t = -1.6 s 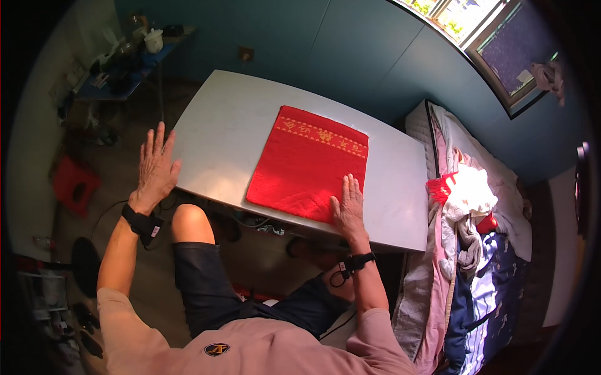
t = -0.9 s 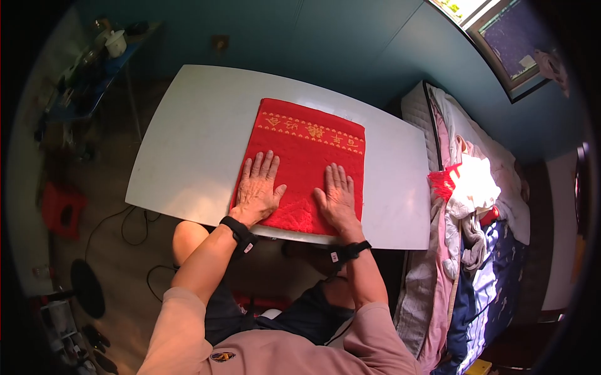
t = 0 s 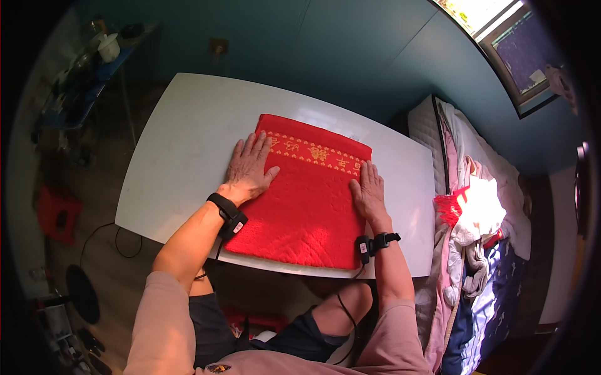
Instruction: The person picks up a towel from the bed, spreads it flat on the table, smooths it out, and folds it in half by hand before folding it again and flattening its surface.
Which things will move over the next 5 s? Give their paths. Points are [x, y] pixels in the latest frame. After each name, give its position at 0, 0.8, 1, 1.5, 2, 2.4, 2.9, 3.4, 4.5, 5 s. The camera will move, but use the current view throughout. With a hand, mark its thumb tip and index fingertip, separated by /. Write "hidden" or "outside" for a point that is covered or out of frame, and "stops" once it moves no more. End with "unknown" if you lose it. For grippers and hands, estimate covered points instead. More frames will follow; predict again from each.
red towel with gold characters: [304, 187] [304, 187] [304, 187] [306, 195] [307, 195] [314, 283] [310, 263] [303, 197] stops
left hand: [276, 167]/[268, 138] [267, 139]/[261, 112] [249, 185]/[255, 148] [228, 261]/[242, 252] [227, 248]/[235, 246] [192, 305]/[211, 308] [217, 134]/[237, 128] [258, 117]/[263, 112] [270, 141]/[267, 117] [303, 159]/[303, 127]
right hand: [347, 182]/[361, 162] [361, 165]/[372, 148] [367, 194]/[377, 170] [350, 279]/[349, 262] [356, 265]/[355, 261] [412, 302]/[411, 298] [429, 190]/[421, 187] [367, 150]/[366, 150] [338, 162]/[352, 144] [312, 165]/[324, 139]

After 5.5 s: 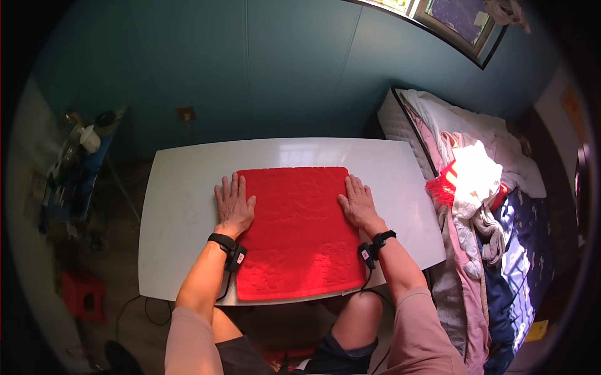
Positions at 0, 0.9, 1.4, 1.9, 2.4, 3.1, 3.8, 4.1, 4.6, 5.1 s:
left hand: [252, 198]/[240, 177] [271, 234]/[254, 207] [270, 257]/[254, 230] [284, 269]/[275, 242] [224, 258]/[216, 232] [279, 196]/[269, 170] [278, 219]/[269, 190] [257, 225]/[247, 198] [252, 274]/[252, 245] [277, 263]/[275, 234]
right hand: [336, 197]/[345, 177] [329, 233]/[339, 206] [346, 248]/[354, 225] [314, 272]/[319, 245] [360, 252]/[369, 228] [295, 191]/[301, 167] [293, 216]/[296, 188] [330, 210]/[335, 189] [358, 239]/[359, 213] [307, 257]/[307, 229]

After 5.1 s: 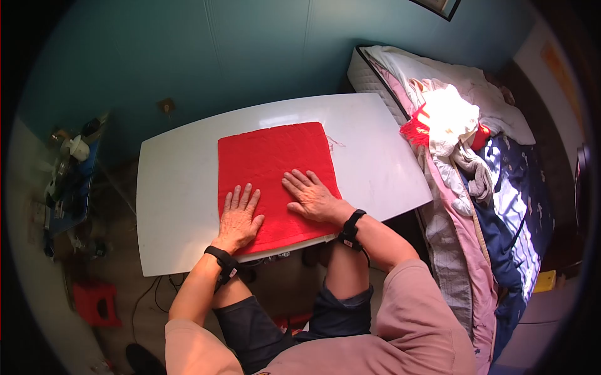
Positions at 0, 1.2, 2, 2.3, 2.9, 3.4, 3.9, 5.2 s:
left hand: [262, 217]/[256, 190] [249, 258]/[246, 231] [271, 226]/[258, 199] [266, 229]/[249, 204] [256, 233]/[237, 211] [258, 203]/[242, 177] [253, 185]/[237, 163] [226, 147]/[222, 133]
right hand: [289, 206]/[285, 180] [343, 236]/[334, 212] [279, 234]/[270, 202] [280, 237]/[273, 210] [327, 208]/[336, 182] [295, 196]/[300, 167] [303, 172]/[308, 149] [314, 125]/[310, 115]

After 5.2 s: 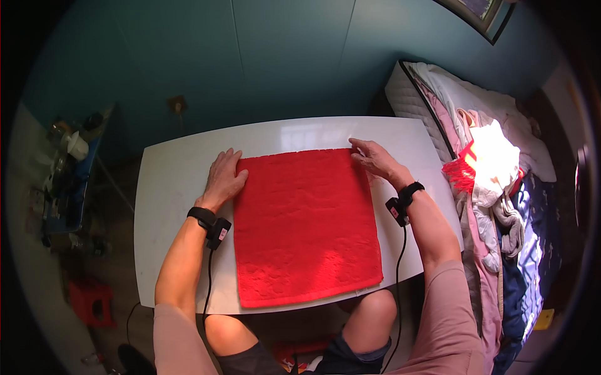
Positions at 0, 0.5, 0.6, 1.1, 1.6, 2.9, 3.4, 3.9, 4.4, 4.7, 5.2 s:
red towel with gold characters: [305, 225] [306, 224] [306, 225] [311, 245] [313, 258] [309, 251] stops
left hand: [244, 171]/[239, 152] [239, 167]/[238, 163] [238, 168]/[237, 164] [225, 218]/[231, 208] [253, 305]/[257, 303] [254, 312]/[254, 312] [288, 276]/[270, 244] [294, 258]/[276, 228] [297, 258]/[273, 229] [330, 258]/[309, 225] [300, 259]/[274, 228]
right hand: [354, 156]/[350, 142] [350, 155]/[345, 149] [351, 157]/[347, 151] [378, 201]/[372, 196] [381, 278]/[379, 277] [384, 285]/[382, 284] [386, 293]/[380, 285] [281, 263]/[288, 231] [355, 240]/[372, 213] [356, 239]/[375, 212] unknown

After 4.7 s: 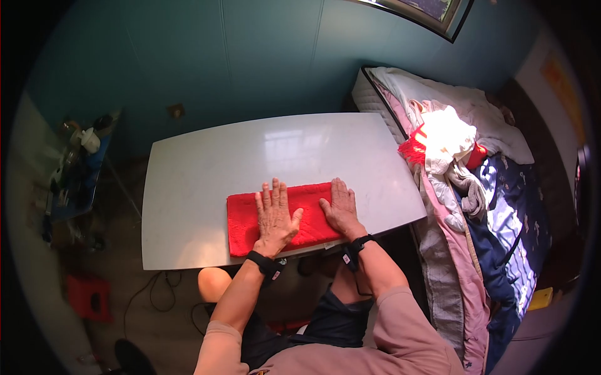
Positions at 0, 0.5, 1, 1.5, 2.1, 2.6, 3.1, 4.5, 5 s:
left hand: [299, 211]/[280, 183] [277, 215]/[256, 191] [255, 216]/[235, 195] unknown

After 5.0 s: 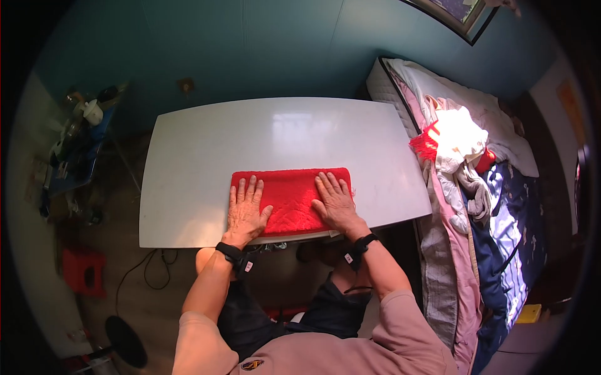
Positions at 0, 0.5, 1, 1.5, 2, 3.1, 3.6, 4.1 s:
red towel with gold characters: [292, 202] [291, 200] [296, 233] [295, 200] stops
left hand: [269, 208]/[259, 180] [248, 247]/[260, 214] [245, 256]/[256, 243] [244, 175]/[236, 165] [275, 196]/[266, 168] [309, 201]/[296, 176] [240, 193]/[218, 173] [286, 198]/[269, 174]
right hand: [313, 203]/[318, 178] [343, 237]/[331, 209] [356, 245]/[348, 235] [341, 175]/[346, 163] [286, 202]/[290, 173] [303, 201]/[307, 177] [335, 188]/[348, 167] [309, 197]/[314, 174]

